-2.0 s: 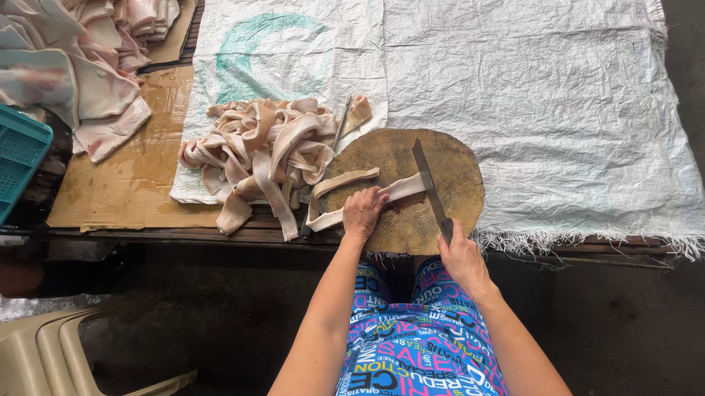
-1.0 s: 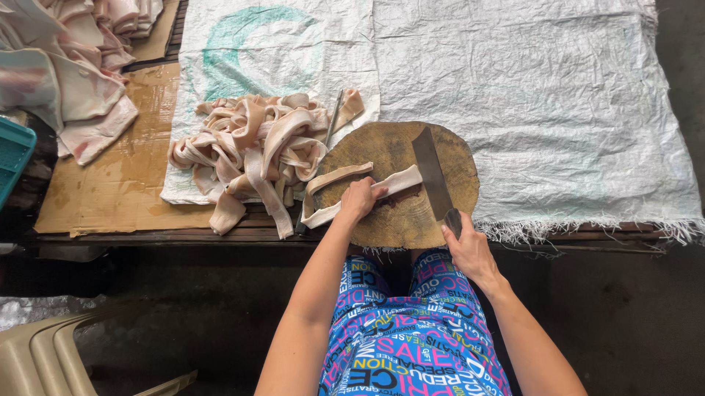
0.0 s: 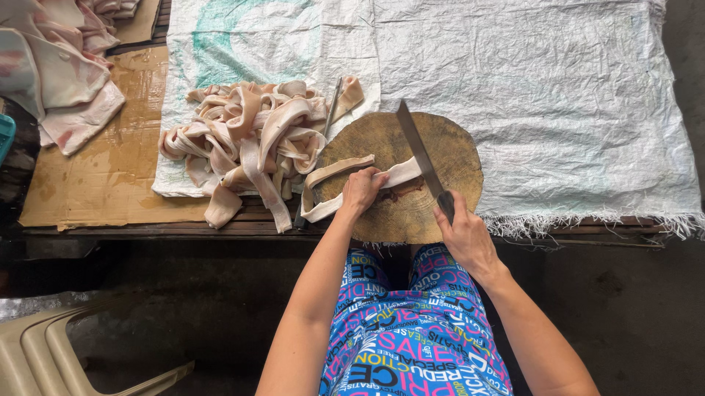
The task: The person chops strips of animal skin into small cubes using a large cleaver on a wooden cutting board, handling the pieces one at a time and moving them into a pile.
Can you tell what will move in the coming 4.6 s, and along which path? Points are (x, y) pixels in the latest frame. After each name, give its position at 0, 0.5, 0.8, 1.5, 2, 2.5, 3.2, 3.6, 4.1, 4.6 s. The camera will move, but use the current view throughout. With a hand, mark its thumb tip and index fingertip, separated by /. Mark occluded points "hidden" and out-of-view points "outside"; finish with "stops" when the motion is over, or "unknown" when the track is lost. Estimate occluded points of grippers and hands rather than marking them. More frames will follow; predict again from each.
large cleaver with black handle: (423, 158) (415, 167) (435, 169) (423, 166) (436, 166) (415, 168) (439, 160) (420, 159) (444, 156) (426, 169)
long pale strip of animal skin: (333, 205) (332, 205) (332, 204) (338, 202) (332, 204) (331, 204) (333, 200) (334, 197) (346, 199) (346, 201)
left hand: (387, 176)/(381, 174) (386, 177)/(380, 174) (385, 177)/(380, 174) (396, 174)/(390, 169) (383, 182)/(376, 177) (391, 173)/(383, 172) (397, 174)/(396, 162) (397, 170)/(393, 162) (415, 173)/(409, 164) (383, 196)/(372, 183)
right hand: (436, 208)/(448, 192) (427, 210)/(440, 194) (447, 213)/(458, 205) (435, 209)/(449, 196) (448, 211)/(458, 200) (425, 211)/(442, 192) (446, 202)/(458, 185) (433, 201)/(446, 186) (451, 204)/(460, 194) (440, 213)/(454, 196)

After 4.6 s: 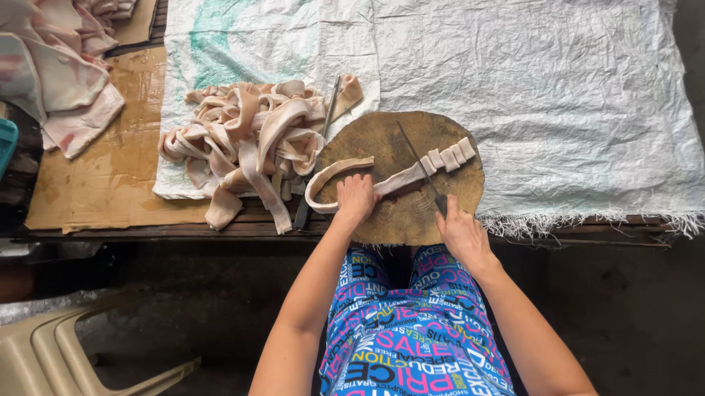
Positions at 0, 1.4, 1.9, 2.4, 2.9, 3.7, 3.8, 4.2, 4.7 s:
large cleaver with black handle: (422, 168) (436, 160) (417, 161) (436, 159) (409, 164) (432, 118) (419, 126) (427, 167) (413, 134)
long pale strip of animal skin: (344, 201) (346, 190) (346, 190) (344, 188) (347, 185) (354, 182) stops
left hand: (380, 196)/(369, 183) (377, 175)/(372, 174) (382, 174)/(375, 173) (376, 179)/(373, 176) (382, 175)/(377, 170) (384, 173)/(377, 169) (384, 172)/(377, 168) (371, 184)/(365, 180) (381, 175)/(377, 172)
right hand: (437, 212)/(451, 195) (448, 207)/(458, 193) (429, 204)/(441, 187) (447, 206)/(456, 194) (422, 205)/(434, 188) (442, 189)/(455, 173) (430, 190)/(442, 177) (442, 213)/(449, 205) (427, 195)/(438, 179)

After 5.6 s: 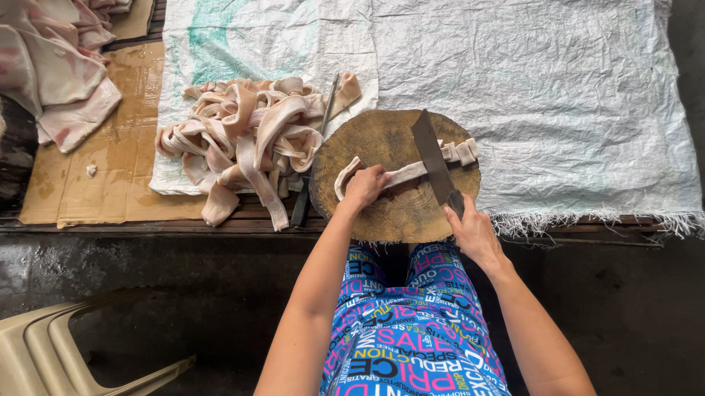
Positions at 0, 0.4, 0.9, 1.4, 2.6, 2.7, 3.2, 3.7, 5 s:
large cleaver with black handle: (436, 163) (423, 123) (414, 158) (435, 151) (434, 163) (432, 159) (418, 160) (422, 160) (434, 158)
left hand: (388, 176)/(384, 175) (386, 172)/(380, 171) (365, 191)/(354, 188) (388, 177)/(379, 179) (370, 176)/(362, 180) (380, 178)/(371, 181) (383, 176)/(373, 180) (373, 180)/(366, 181) (371, 181)/(366, 183)
right hand: (446, 207)/(456, 197) (434, 195)/(445, 184) (429, 204)/(439, 194) (441, 199)/(454, 183) (446, 207)/(456, 193) (443, 205)/(453, 189) (431, 205)/(444, 190) (439, 205)/(449, 197) (443, 202)/(456, 188)

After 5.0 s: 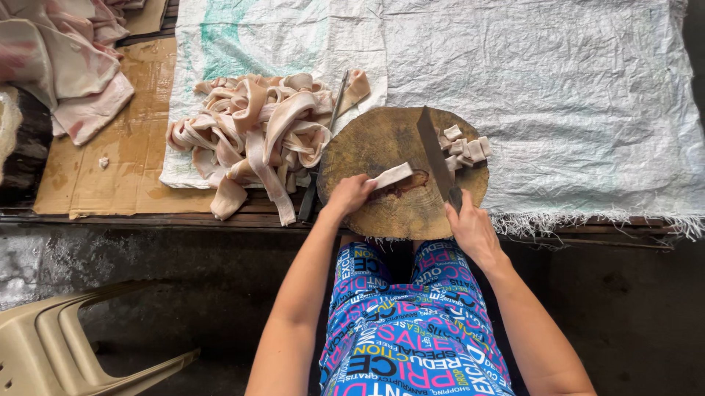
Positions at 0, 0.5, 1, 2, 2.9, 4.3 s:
large cleaver with black handle: (437, 158) (421, 130) (419, 160) (430, 143) (423, 130) (390, 167)
long pale strip of animal skin: (381, 179) (395, 173) (391, 173) (399, 171) (396, 170) (384, 177)
left hand: (374, 181)/(369, 183) (390, 176)/(381, 178) (389, 174)/(378, 177) (390, 175)/(380, 177) (384, 180)/(379, 178) (380, 178)/(375, 177)
right hand: (446, 202)/(459, 188) (433, 196)/(448, 176) (435, 212)/(442, 190) (445, 202)/(456, 181) (439, 195)/(452, 172) (411, 216)/(420, 195)

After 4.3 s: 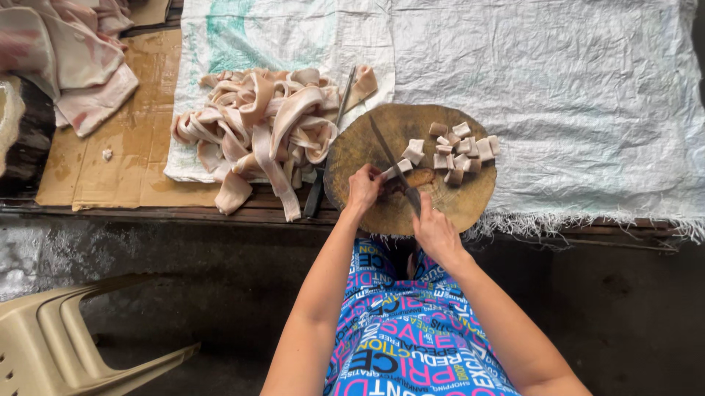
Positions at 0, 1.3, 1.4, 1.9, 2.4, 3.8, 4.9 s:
large cleaver with black handle: (394, 164) (424, 162) (424, 163) (425, 161) (424, 164) (426, 156) (439, 150)
long pale strip of animal skin: hidden hidden (300, 145) (261, 112) (296, 139) (341, 84) (341, 170)
left hand: (384, 175)/(379, 174) (304, 157)/(310, 142) (300, 153)/(308, 142) (260, 113)/(264, 103) (299, 161)/(301, 144) (351, 90)/(356, 86) (403, 193)/(399, 165)
right hand: (414, 214)/(424, 193) (443, 212)/(453, 190) (442, 214)/(451, 191) (442, 212)/(452, 191) (440, 214)/(450, 192) (442, 204)/(453, 183) (451, 202)/(465, 182)

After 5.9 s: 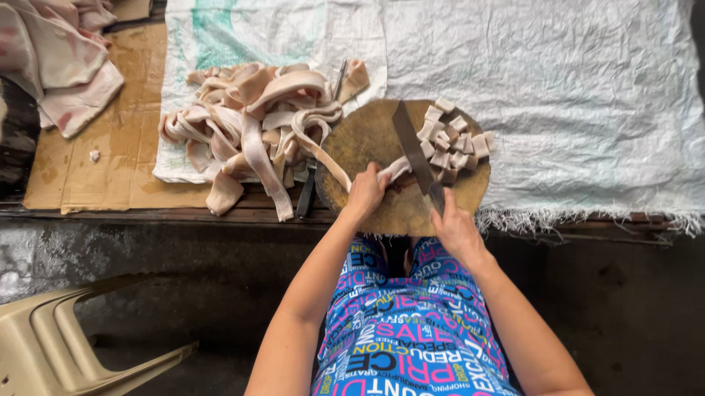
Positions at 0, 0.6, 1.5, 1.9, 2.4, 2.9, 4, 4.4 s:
large cleaver with black handle: (416, 155) (428, 154) (434, 149) (436, 145) (413, 154) (423, 126) (407, 157) (421, 152)
long pale strip of animal skin: (329, 165) (236, 111) (332, 176) (325, 185) (329, 188) (328, 195) (327, 195) (320, 197)
left hand: (386, 177)/(377, 173) (187, 68)/(222, 66) (397, 166)/(396, 165) (397, 150)/(402, 151) (395, 157)/(389, 149) (382, 174)/(372, 177) (381, 169)/(374, 165) (369, 178)/(367, 167)
right hand: (433, 208)/(447, 185) (441, 205)/(454, 184) (447, 204)/(461, 182) (448, 200)/(462, 178) (433, 206)/(444, 181) (439, 202)/(457, 174) (421, 209)/(435, 184) (440, 203)/(451, 182)

